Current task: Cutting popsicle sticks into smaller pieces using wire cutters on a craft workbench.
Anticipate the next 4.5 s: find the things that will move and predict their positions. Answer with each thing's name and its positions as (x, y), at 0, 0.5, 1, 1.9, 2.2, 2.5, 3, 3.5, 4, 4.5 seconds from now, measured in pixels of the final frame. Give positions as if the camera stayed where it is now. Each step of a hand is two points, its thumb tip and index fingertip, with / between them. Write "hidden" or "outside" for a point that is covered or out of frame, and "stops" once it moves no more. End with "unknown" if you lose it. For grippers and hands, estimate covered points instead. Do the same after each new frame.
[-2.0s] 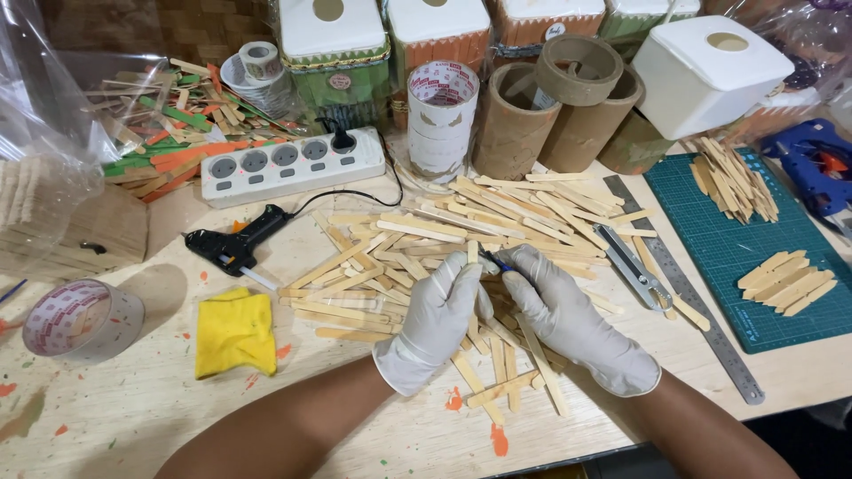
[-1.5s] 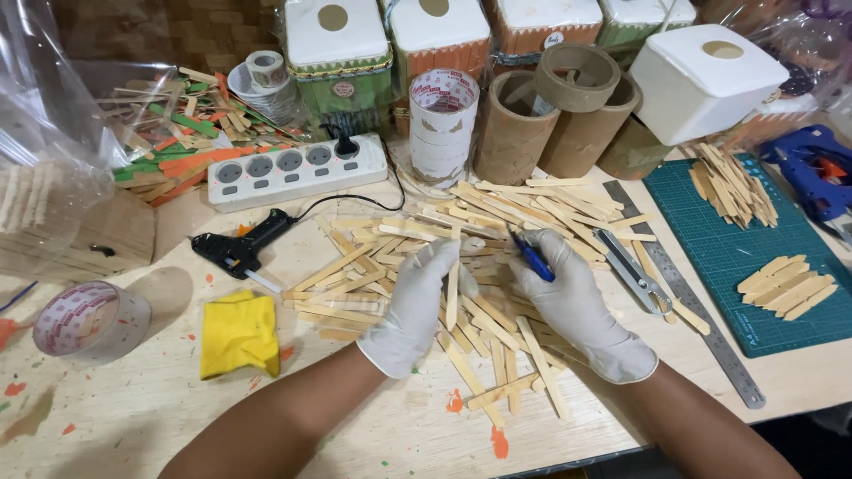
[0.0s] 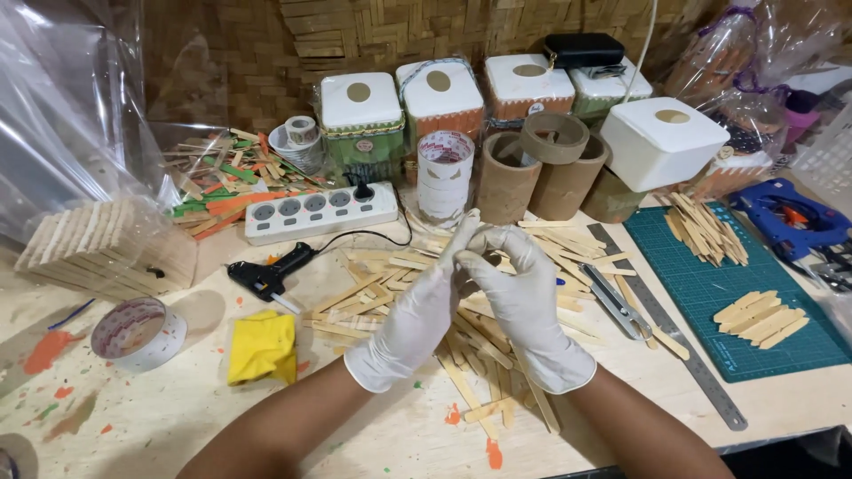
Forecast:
blue-handled wire cutters: (556, 282) (556, 282) (556, 282) (556, 282) (556, 282) (556, 282) (556, 282) (556, 282) (556, 282) (505, 254)
left hand: (437, 259)/(469, 211) (484, 325)/(471, 230) (508, 352)/(486, 238) (482, 355)/(432, 217) (434, 271)/(444, 215) (402, 264)/(434, 214) (342, 229)/(443, 215) (393, 286)/(477, 233) (410, 243)/(413, 253) (466, 296)/(469, 285)
right hand: (460, 252)/(469, 248) (465, 267)/(471, 277) (474, 294)/(481, 293) (443, 310)/(445, 309) (434, 302)/(439, 301) (414, 313)/(424, 300) (464, 264)/(448, 252) (455, 266)/(460, 265) (508, 320)/(522, 260) (523, 315)/(530, 275)

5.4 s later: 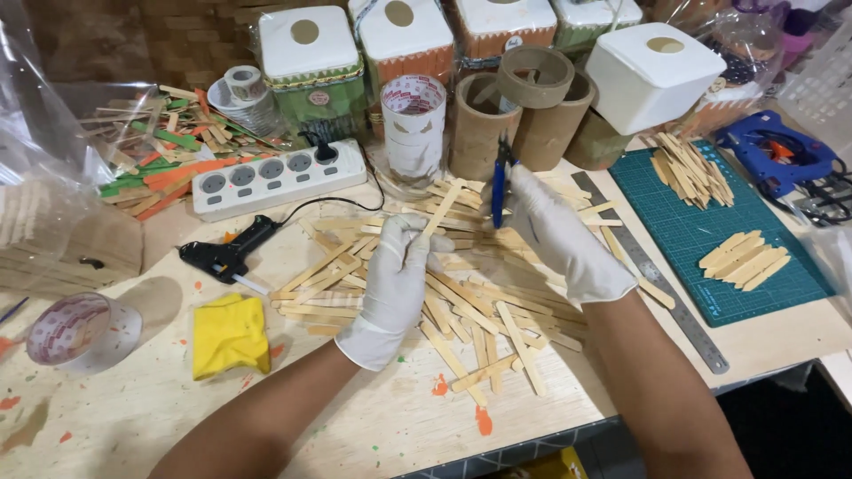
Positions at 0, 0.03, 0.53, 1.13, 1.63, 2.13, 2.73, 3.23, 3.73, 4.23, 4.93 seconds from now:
blue-handled wire cutters: (501, 181) (487, 182) (346, 216) hidden hidden hidden (284, 229) (338, 233) (381, 228) (444, 226) (330, 247)
wooden popsicle stick: (438, 216) (435, 214) (445, 228) (422, 220) (423, 224) (423, 224) (423, 225) (425, 226) (455, 243) (431, 232) (399, 218)
left hand: (422, 239)/(426, 227) (419, 239)/(424, 221) (436, 249)/(448, 229) (432, 225)/(448, 222) (425, 221)/(446, 236) (424, 224)/(444, 242) (425, 225)/(445, 243) (426, 226)/(446, 242) (458, 245)/(460, 275) (440, 243)/(427, 206) (382, 195)/(403, 197)
right hand: (509, 170)/(486, 172) (499, 178)/(477, 177) (466, 212)/(445, 200) (464, 221)/(449, 209) (456, 233)/(445, 227) (454, 235)/(448, 226) (453, 235)/(450, 229) (454, 237)/(459, 238) (458, 220)/(458, 215) (454, 242)/(458, 222) (461, 202)/(445, 219)

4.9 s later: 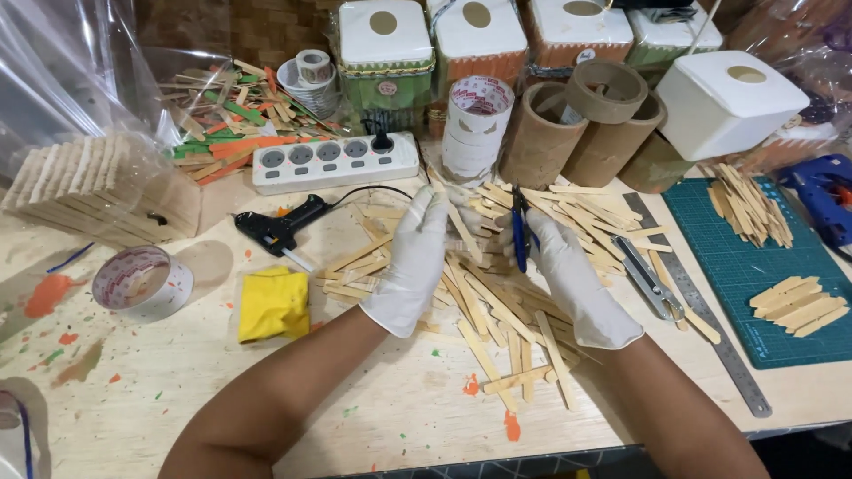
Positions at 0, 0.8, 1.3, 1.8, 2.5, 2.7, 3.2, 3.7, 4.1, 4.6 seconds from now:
blue-handled wire cutters: (519, 226) (491, 232) (495, 231) (496, 234) stops
wooden popsicle stick: (454, 216) (469, 221) (471, 221) (469, 222) (469, 223) (469, 224) (474, 227) stops
left hand: (442, 191)/(461, 195) (469, 218)/(479, 239) (475, 222)/(485, 235) (472, 219)/(487, 236) (472, 220)/(485, 238) (471, 221)/(486, 240) (478, 232)/(487, 234) (477, 236)/(487, 228) (477, 236)/(480, 224) (481, 236)/(489, 236)
right hand: (519, 207)/(499, 222) (505, 239)/(489, 229) (501, 238)/(491, 227) (499, 243)/(493, 236) (495, 244)/(492, 236) (495, 244)/(491, 235) (494, 245)/(494, 242) (492, 244)/(499, 250) (494, 244)/(499, 250) (494, 245)/(495, 242)

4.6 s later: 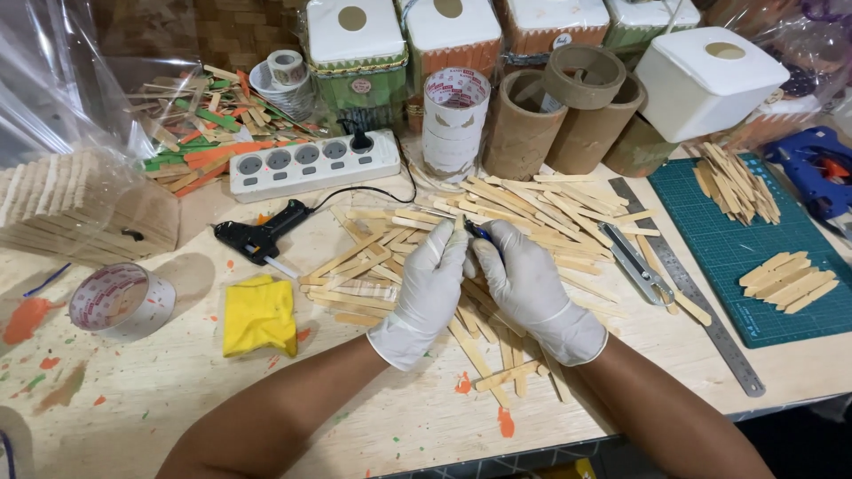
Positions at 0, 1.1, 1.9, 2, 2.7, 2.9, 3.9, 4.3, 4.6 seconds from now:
left hand: (464, 234)/(474, 233) (445, 219)/(466, 243) (457, 229)/(461, 217) (459, 229)/(461, 217) (458, 232)/(464, 222) (459, 231)/(463, 221) (464, 234)/(473, 232) stops

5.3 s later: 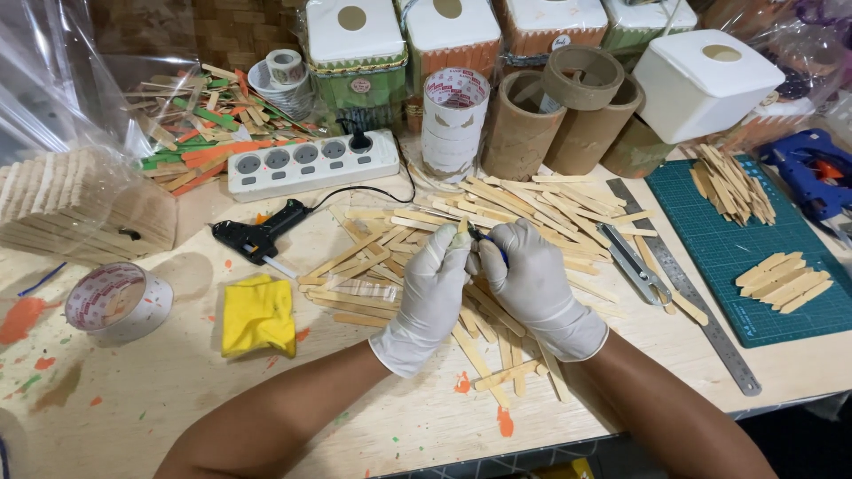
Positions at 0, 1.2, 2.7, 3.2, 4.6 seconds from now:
blue-handled wire cutters: (486, 241) (483, 237) (486, 237) (500, 229) (529, 207)
wooden popsicle stick: (462, 232) (462, 229) (463, 231) (449, 240) (480, 262)
left hand: (465, 237)/(474, 234) (464, 237)/(471, 236) (467, 239)/(470, 230) (447, 228)/(475, 233) (494, 256)/(492, 245)
right hand: (485, 242)/(494, 252) (481, 242)/(490, 247) (480, 240)/(490, 246) (497, 215)/(476, 239) (488, 214)/(499, 210)

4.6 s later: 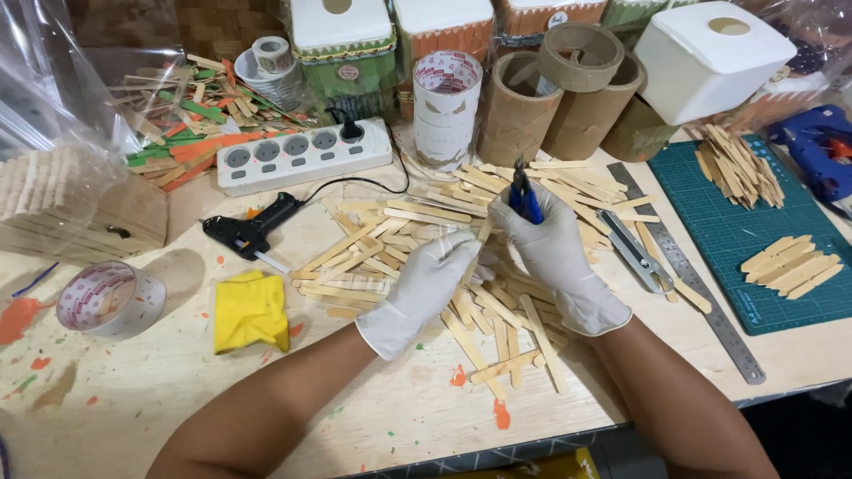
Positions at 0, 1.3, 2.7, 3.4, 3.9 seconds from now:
blue-handled wire cutters: (524, 194) (491, 243) stops
wooden popsicle stick: (475, 253) (461, 206) stops
left hand: (489, 246)/(487, 235) (466, 234)/(467, 239) (469, 237)/(473, 237) stops
right hand: (483, 203)/(494, 199) (475, 245)/(480, 238) (476, 246)/(482, 239) (480, 249)/(485, 245) (481, 248)/(488, 245)

